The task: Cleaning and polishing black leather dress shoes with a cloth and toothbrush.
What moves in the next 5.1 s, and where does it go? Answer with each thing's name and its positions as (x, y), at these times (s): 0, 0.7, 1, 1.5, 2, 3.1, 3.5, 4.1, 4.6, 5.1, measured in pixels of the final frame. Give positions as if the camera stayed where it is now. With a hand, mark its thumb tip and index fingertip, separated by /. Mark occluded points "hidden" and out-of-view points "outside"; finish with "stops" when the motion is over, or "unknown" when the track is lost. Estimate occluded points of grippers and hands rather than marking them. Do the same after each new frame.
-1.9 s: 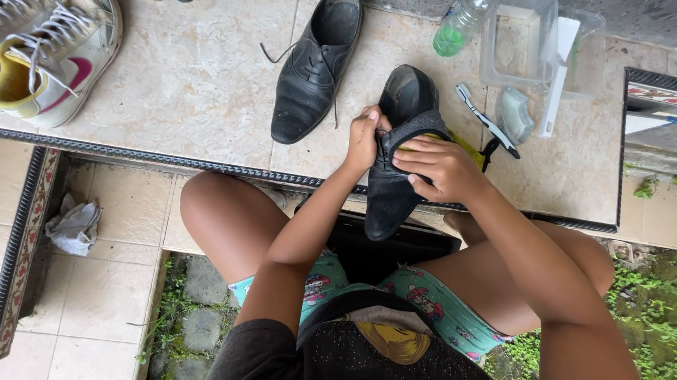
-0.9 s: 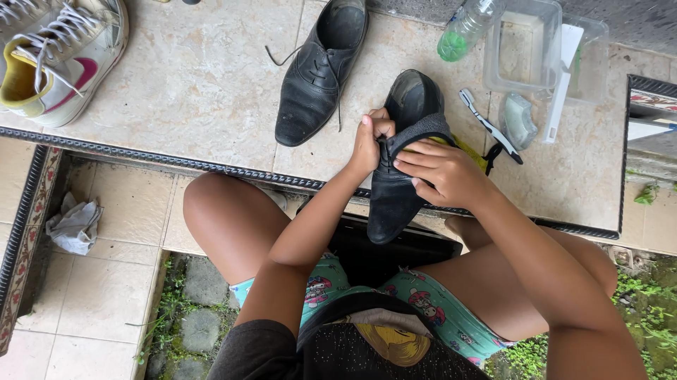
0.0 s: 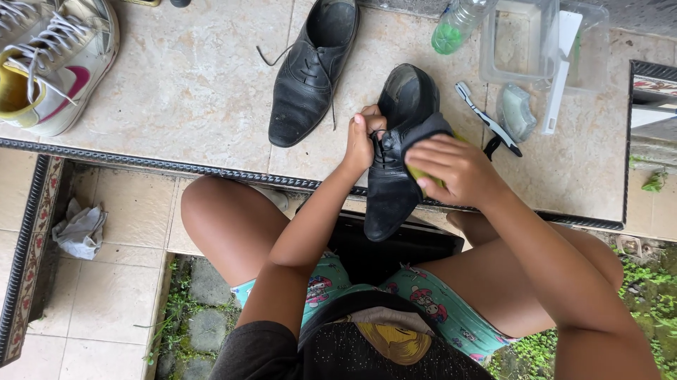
yellow and grey cloth: (434, 137) (440, 147) (437, 146) (436, 143) (425, 135) (452, 145) (438, 159) (450, 149) (435, 144) (444, 149)
left hand: (356, 115)/(374, 142) (352, 117)/(375, 141) (357, 117)/(376, 140) (356, 117)/(375, 140) (357, 115)/(376, 140) (381, 109)/(371, 131) (391, 113)/(379, 140) (391, 114)/(371, 140) (395, 117)/(371, 141) (390, 105)/(370, 129)
right hand: (423, 178)/(406, 161) (406, 193)/(402, 179) (415, 199)/(419, 186) (418, 185)/(424, 178) (412, 164)/(414, 153) (422, 199)/(410, 138) (431, 112)/(420, 74) (417, 193)/(400, 170) (420, 164)/(397, 137) (410, 199)/(390, 168)

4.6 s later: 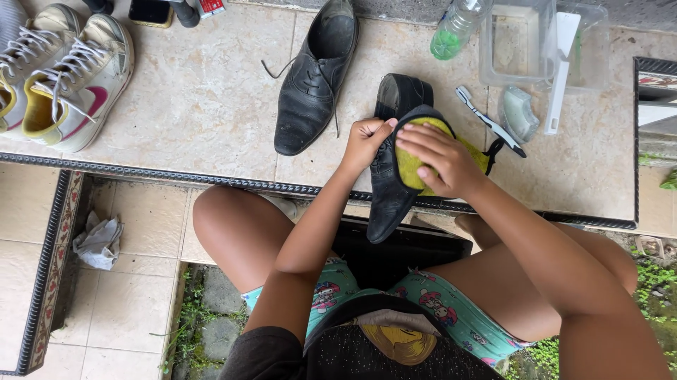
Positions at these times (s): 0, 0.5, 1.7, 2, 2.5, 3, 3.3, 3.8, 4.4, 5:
black leather dress shoe: (391, 158) (387, 154) (374, 147) (376, 146) (379, 147) (382, 145) (382, 144) (383, 143) (379, 146) (377, 146)
yellow and grey cloth: (434, 148) (443, 152) (458, 137) (441, 155) (459, 147) (444, 160) (439, 159) (436, 155) stops
left hand: (395, 123)/(372, 147) (389, 111)/(370, 136) (383, 109)/(366, 125) (379, 109)/(366, 125) (382, 101)/(365, 122) (382, 101)/(366, 122) (383, 101)/(367, 122) (383, 98)/(370, 125) (382, 109)/(366, 128) (384, 108)/(364, 126)
right hand: (419, 168)/(396, 142) (411, 202)/(391, 172) (409, 155)/(408, 112) (431, 98)/(429, 74) (420, 134)/(435, 98) (412, 134)/(434, 94) (435, 115)/(444, 89) (426, 117)/(435, 88) (448, 120)/(438, 92) (442, 93)/(431, 81)

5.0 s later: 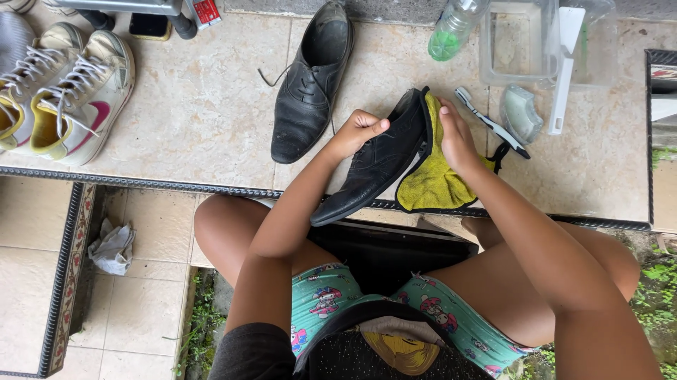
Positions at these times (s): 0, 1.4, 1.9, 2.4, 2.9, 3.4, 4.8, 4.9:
black leather dress shoe: (381, 160) (370, 142) (366, 140) (373, 140) (374, 141) (375, 140) (386, 147) (387, 147)
toothbrush: (493, 125) (493, 125) (496, 126) (478, 118) (453, 140) (461, 139) (472, 116) (475, 111)
left hand: (386, 122)/(367, 140) (362, 103)/(359, 119) (354, 95)/(360, 114) (361, 96)/(363, 113) (362, 100)/(364, 114) (363, 98)/(367, 113) (374, 106)/(372, 125) (374, 106)/(372, 125)
right hand: (444, 107)/(433, 94) (452, 127)/(462, 117) (507, 143)/(511, 137) (485, 123)/(478, 118) (468, 142)/(465, 151) (484, 142)/(469, 150) (474, 121)/(481, 126) (481, 116)/(485, 121)

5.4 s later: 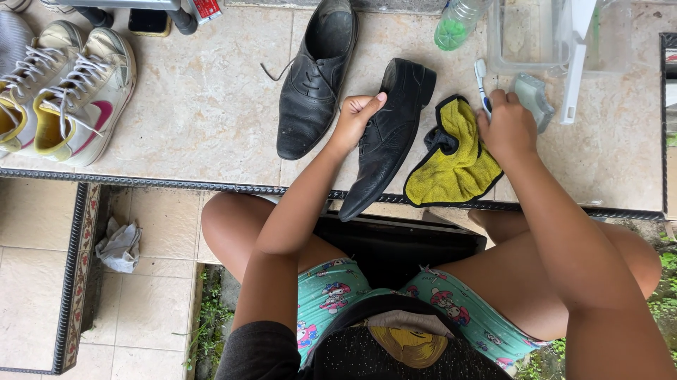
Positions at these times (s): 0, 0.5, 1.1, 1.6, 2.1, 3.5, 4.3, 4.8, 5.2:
black leather dress shoe: (390, 137) (389, 139) (385, 146) (380, 149) (391, 138) (386, 139) (376, 148) (374, 149) (382, 144)
yellow and grey cloth: (453, 156) (447, 161) (444, 144) (429, 142) (442, 149) (430, 137) (412, 140) (411, 139) (421, 132)
left hand: (378, 96)/(376, 115) (379, 97)/(378, 113) (388, 102)/(382, 123) (384, 100)/(378, 121) (385, 97)/(380, 117) (383, 94)/(379, 115) (370, 78)/(380, 116) stops
right hand: (483, 116)/(495, 103) (443, 138)/(456, 131) (417, 159)/(422, 158) (414, 174)/(406, 139) (456, 111)/(452, 91) (428, 115)/(422, 92) (412, 152)/(396, 123) (404, 161)/(386, 135) (409, 148)/(393, 121)

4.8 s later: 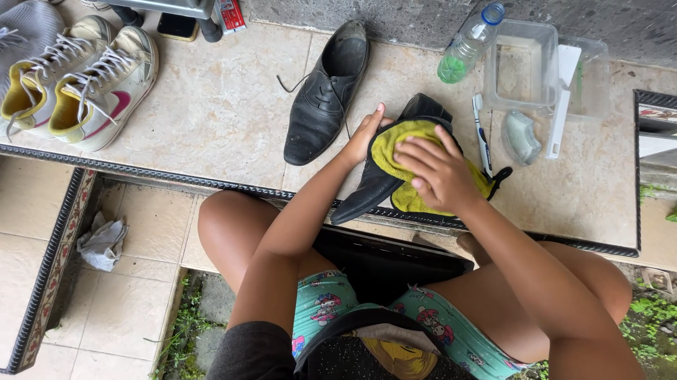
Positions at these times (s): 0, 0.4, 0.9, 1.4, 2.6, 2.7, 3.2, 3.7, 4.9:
black leather dress shoe: (381, 167) (389, 164) (388, 160) (386, 158) (393, 151) (393, 151) (392, 154) stops
yellow and grey cloth: (418, 160) (427, 155) (430, 155) (428, 156) (443, 157) stops
left hand: (382, 103)/(394, 135) (383, 103)/(388, 130) (378, 102)/(387, 139) (388, 107)/(385, 134) (392, 113)/(382, 136) stops
right hand: (413, 178)/(397, 154) (420, 166)/(404, 142) (436, 130)/(421, 110) (427, 130)/(425, 101) (439, 86)/(437, 101) (438, 86)/(436, 100) (432, 86)/(433, 119) (437, 88)/(445, 108) (456, 98)/(444, 104)

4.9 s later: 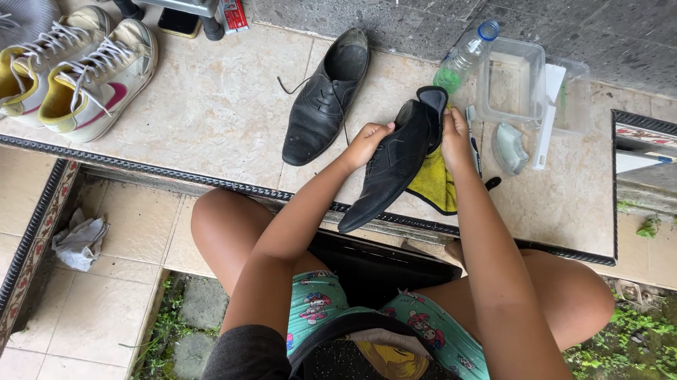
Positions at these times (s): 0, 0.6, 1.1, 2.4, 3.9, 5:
right hand: (453, 111)/(442, 117) (443, 120)/(440, 114) (433, 129)/(439, 109) (441, 126)/(445, 110) (445, 124)/(445, 112) (442, 125)/(456, 110)

